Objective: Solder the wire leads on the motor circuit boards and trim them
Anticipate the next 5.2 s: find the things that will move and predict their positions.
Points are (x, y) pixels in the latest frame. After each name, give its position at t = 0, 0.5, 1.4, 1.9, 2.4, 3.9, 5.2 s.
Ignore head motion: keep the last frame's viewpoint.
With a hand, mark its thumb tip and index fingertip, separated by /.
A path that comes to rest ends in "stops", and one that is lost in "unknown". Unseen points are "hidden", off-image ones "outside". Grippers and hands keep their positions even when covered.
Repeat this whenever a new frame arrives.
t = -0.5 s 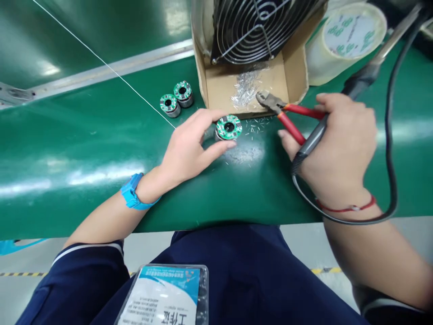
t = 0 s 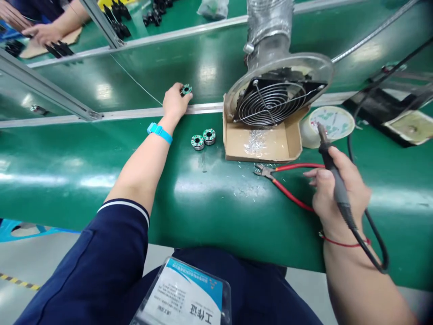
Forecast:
soldering iron: (335, 176) (319, 182) (284, 194) (277, 194) (279, 196) (301, 224) hidden
motor with green circuit board: (186, 90) (176, 107) stops
motor with green circuit board: (198, 143) (197, 146) (254, 196) (256, 194) (257, 198) (242, 184) (240, 184)
thin solder wire: (137, 83) (137, 83) (137, 83) (137, 83) (137, 83) (190, 128) (179, 135)
left hand: (191, 97)/(185, 89) (199, 154)/(202, 139) (252, 210)/(261, 189) (253, 210)/(259, 187) (252, 212)/(258, 191) (237, 176)/(241, 172) (236, 193)/(250, 180)

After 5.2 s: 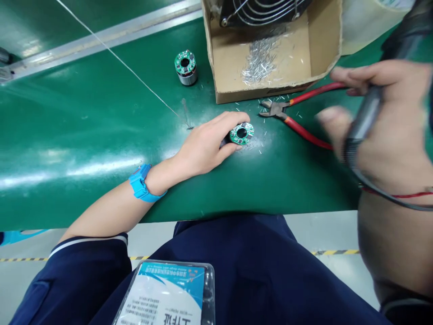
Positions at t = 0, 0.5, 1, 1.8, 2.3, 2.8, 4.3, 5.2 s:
soldering iron: hidden (364, 101) (329, 117) (342, 82) (388, 86) (402, 96) (321, 135) (327, 118)
red-handled cutting pliers: (291, 112) (308, 121) (286, 137) (300, 89) (301, 97) stops
motor with green circuit board: (241, 134) hidden hidden outside outside outside stops
motor with green circuit board: hidden hidden hidden outside (141, 40) (145, 93) (262, 160) (260, 152)
left hand: (234, 150)/(251, 128) (244, 148)/(244, 128) (239, 144)/(239, 123) (161, 34)/(145, 15) (127, 1)/outside (155, 102)/(152, 80) (277, 189)/(267, 153) (265, 179)/(272, 142)

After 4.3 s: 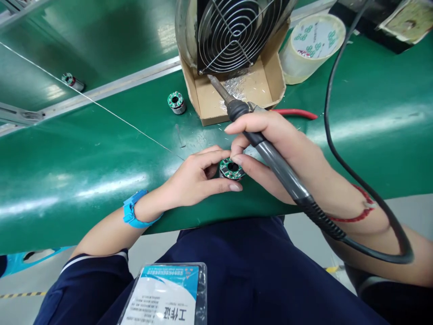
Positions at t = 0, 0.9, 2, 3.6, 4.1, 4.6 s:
soldering iron: (265, 149) (269, 137) (241, 150) (296, 155) (310, 134) (320, 117)
motor with green circuit board: (231, 169) (229, 163) (220, 149) (224, 143) stops
thin solder wire: (95, 102) (95, 102) (95, 102) (135, 101) (85, 94) (85, 94)
left hand: (248, 190)/(243, 163) (241, 184)/(244, 155) (216, 161)/(219, 141) (224, 150)/(228, 138) (227, 150)/(232, 134) (226, 153)/(232, 135)
right hand: (238, 153)/(225, 133) (234, 149)/(231, 121) (222, 158)/(221, 128) (275, 151)/(274, 140) unknown

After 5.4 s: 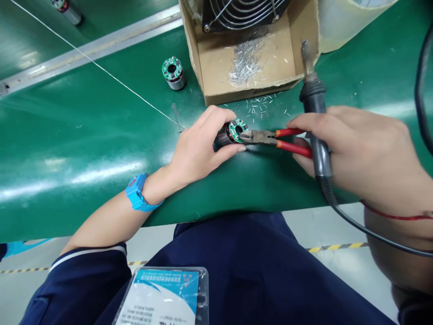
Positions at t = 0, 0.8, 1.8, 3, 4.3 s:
soldering iron: (317, 131) (344, 97) (355, 100) (308, 142) (349, 156)
red-handled cutting pliers: (277, 138) (289, 94) stops
motor with green circuit board: (235, 132) outside outside stops
motor with green circuit board: (66, 9) (66, 9) (148, 117) (250, 164) (239, 130)
thin solder wire: (101, 69) (101, 69) (101, 69) (101, 69) (132, 57)
left hand: (240, 145)/(236, 125) (137, 13)/(127, 1) (157, 127)/(157, 112) (260, 186)/(257, 152) (215, 136)/(233, 124)
right hand: (288, 149)/(288, 129) (316, 89)/(323, 54) (312, 98)/(338, 60) (262, 149)/(257, 122) (304, 149)/(305, 132)

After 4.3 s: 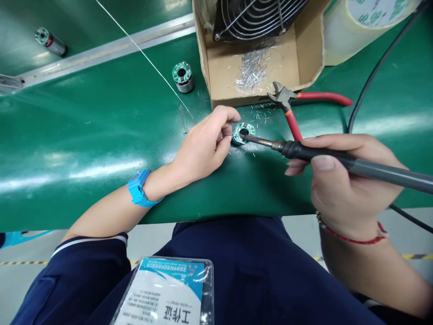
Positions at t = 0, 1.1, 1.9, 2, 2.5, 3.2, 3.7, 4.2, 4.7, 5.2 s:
soldering iron: (345, 162) hidden (307, 133) (308, 133) (303, 144) (354, 101) (352, 104) (344, 114) (329, 133) (321, 134)
red-handled cutting pliers: (292, 104) (292, 104) (277, 147) (278, 146) (275, 145) (295, 104) stops
motor with green circuit board: (244, 134) (242, 134) (240, 139) (239, 138) (237, 134) outside outside stops
motor with green circuit board: hidden hidden (132, 13) (132, 13) (132, 13) (132, 13) outside (159, 120) (250, 153) (252, 160)
thin solder wire: (149, 61) (63, 46) stops
left hand: (221, 138)/(239, 127) (236, 149)/(251, 123) (240, 152)/(245, 133) (239, 151)/(243, 131) (239, 147)/(242, 126) (158, 15)/outside (93, 28)/(78, 18) (173, 136)/(175, 118) (250, 174)/(261, 143) (252, 181)/(265, 159)

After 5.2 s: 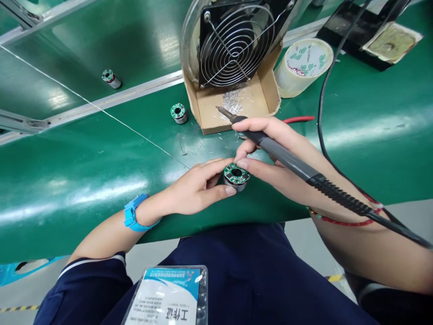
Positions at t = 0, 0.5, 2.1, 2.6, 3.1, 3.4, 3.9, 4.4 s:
soldering iron: (279, 153) (269, 155) (301, 170) (296, 166) (301, 144) (303, 134) (306, 122) (295, 134)
red-handled cutting pliers: (286, 122) (286, 122) (286, 122) (286, 122) (286, 122) (286, 122) (263, 138) (257, 161)
motor with green circuit board: (236, 175) (234, 175) (230, 155) (231, 154) (232, 153) (232, 153) (234, 158) (229, 156)
thin solder wire: (98, 108) (98, 108) (125, 110) (137, 115) (141, 119) stops
left hand: (239, 192)/(248, 173) (237, 193)/(243, 173) (207, 159)/(212, 162) (219, 157)/(224, 154) (223, 162)/(232, 147) (228, 165)/(233, 141) (225, 168)/(240, 148) (232, 168)/(230, 152)
right hand: (239, 161)/(232, 130) (237, 163)/(229, 136) (282, 164)/(276, 153) (280, 161)/(275, 150) unknown

